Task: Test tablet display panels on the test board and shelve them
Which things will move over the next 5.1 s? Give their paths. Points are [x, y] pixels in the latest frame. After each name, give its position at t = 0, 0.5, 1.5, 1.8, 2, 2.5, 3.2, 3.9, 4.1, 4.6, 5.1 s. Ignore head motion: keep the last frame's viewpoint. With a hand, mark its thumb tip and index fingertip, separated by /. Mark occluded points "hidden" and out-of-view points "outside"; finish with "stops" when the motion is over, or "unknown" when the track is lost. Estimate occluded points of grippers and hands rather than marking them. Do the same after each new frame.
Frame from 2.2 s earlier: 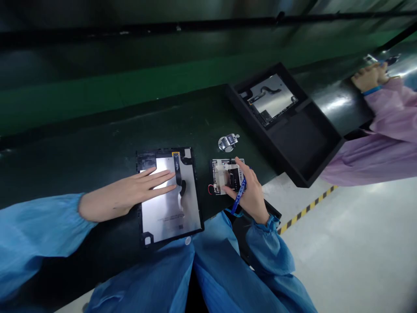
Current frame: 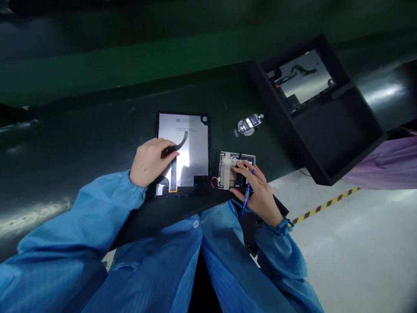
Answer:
tablet display panel: [182, 154] [182, 155] [183, 154] [184, 154] [183, 154] [181, 149] [177, 144] [182, 148] [182, 148] [182, 148] [182, 151]
blue pen: [248, 193] [218, 166] [233, 185] [227, 181] [228, 179] [247, 184] [248, 187] [250, 189] [250, 189] [250, 189] [232, 175]
left hand: [180, 154]/[176, 149] [187, 155]/[184, 158] [203, 155]/[205, 153] [199, 149]/[202, 141] [203, 156]/[203, 147] [200, 153]/[202, 152] [196, 152]/[197, 153] [211, 167]/[213, 168] stops
right hand: [231, 189]/[234, 170] [196, 147]/[197, 136] [208, 163]/[206, 152] [207, 157]/[201, 143] [209, 153]/[205, 139] [231, 152]/[225, 137] [235, 171]/[244, 154] [238, 171]/[242, 159] [238, 170]/[242, 159] [238, 170]/[242, 159] [223, 161]/[248, 140]

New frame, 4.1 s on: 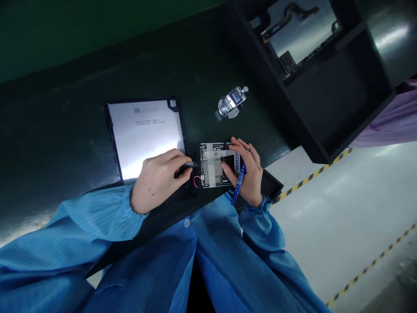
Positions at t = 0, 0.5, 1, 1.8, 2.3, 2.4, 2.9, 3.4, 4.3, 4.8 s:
tablet display panel: [148, 147] [148, 147] [149, 151] [140, 160] [188, 162] [163, 173] [160, 162] [161, 160] [163, 160] [165, 159]
blue pen: [239, 183] [239, 183] [218, 169] [224, 196] [246, 189] [218, 200] [236, 181] stops
left hand: [188, 165]/[193, 165] [189, 166]/[194, 165] [192, 165]/[195, 165] [44, 126]/[110, 132] [118, 138]/[146, 132] [119, 146]/[146, 138] [116, 146]/[135, 142] [119, 150]/[145, 139] [118, 151]/[142, 143] [123, 150]/[145, 142]
right hand: [224, 162]/[228, 148] [224, 162]/[228, 148] [205, 154]/[232, 124] [196, 211]/[204, 124] [218, 160]/[233, 124] [200, 171]/[213, 131] [236, 153]/[228, 157] [235, 152]/[231, 158] stops

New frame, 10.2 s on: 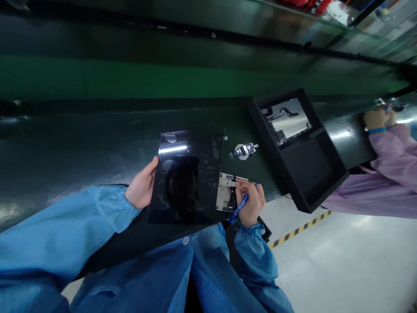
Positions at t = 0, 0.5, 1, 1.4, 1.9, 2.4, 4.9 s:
tablet display panel: [187, 177] [187, 177] [187, 178] [187, 177] [187, 177] [186, 177] [171, 153]
left hand: [158, 160]/[176, 159] [157, 161]/[176, 160] [158, 161]/[176, 159] [159, 160]/[177, 158] [158, 161]/[177, 159] [158, 161]/[175, 159] [166, 143]/[170, 150]

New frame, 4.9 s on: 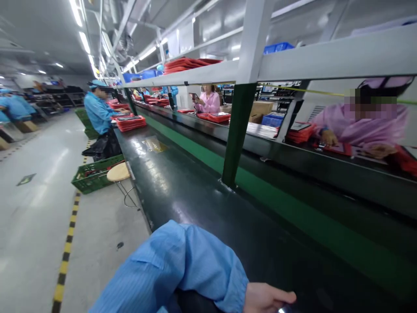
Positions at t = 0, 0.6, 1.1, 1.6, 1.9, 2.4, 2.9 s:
tablet display panel: [292, 309] outside outside outside outside outside outside
left hand: [290, 288]/[297, 308] [291, 294]/outside [289, 307]/outside [271, 300]/outside [268, 297]/outside [267, 279]/[273, 292] [273, 276]/[279, 294]

